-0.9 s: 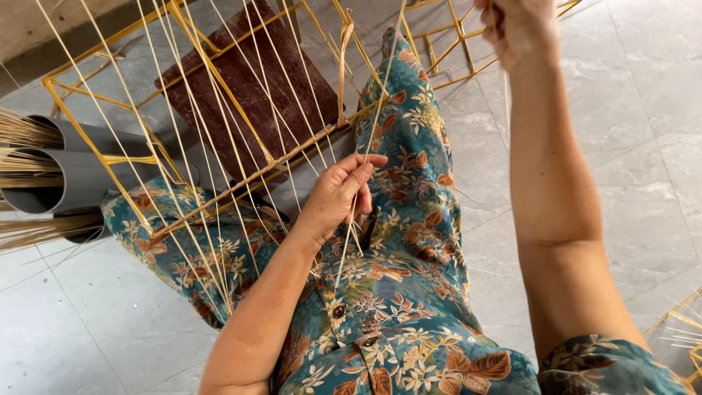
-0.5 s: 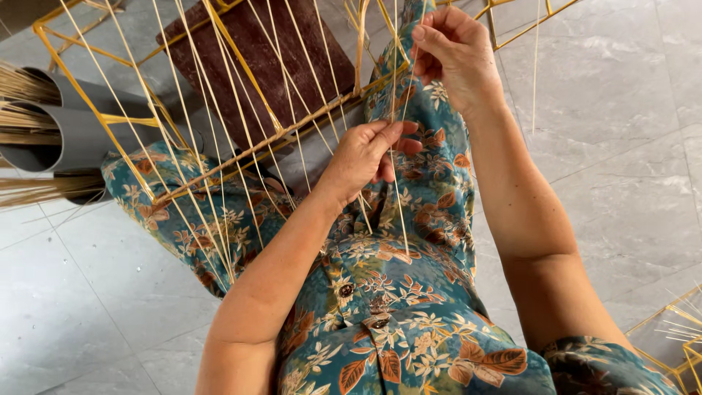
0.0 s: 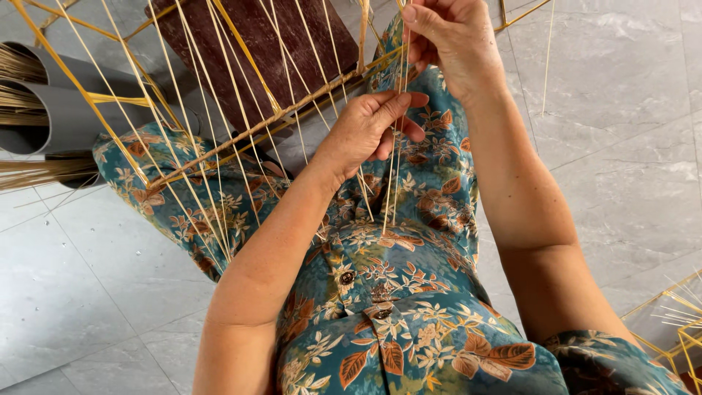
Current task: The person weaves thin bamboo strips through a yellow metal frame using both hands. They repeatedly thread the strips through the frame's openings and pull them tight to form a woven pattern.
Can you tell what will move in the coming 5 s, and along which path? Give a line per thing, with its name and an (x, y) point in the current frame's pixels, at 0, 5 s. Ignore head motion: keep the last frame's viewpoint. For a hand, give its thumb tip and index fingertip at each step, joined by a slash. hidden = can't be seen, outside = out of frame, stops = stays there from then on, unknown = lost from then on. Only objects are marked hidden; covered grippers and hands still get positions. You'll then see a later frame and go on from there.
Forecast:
thin bamboo strips: (400, 93) (360, 91)
left hand: (407, 95)/(424, 104) (345, 54)/(339, 53)

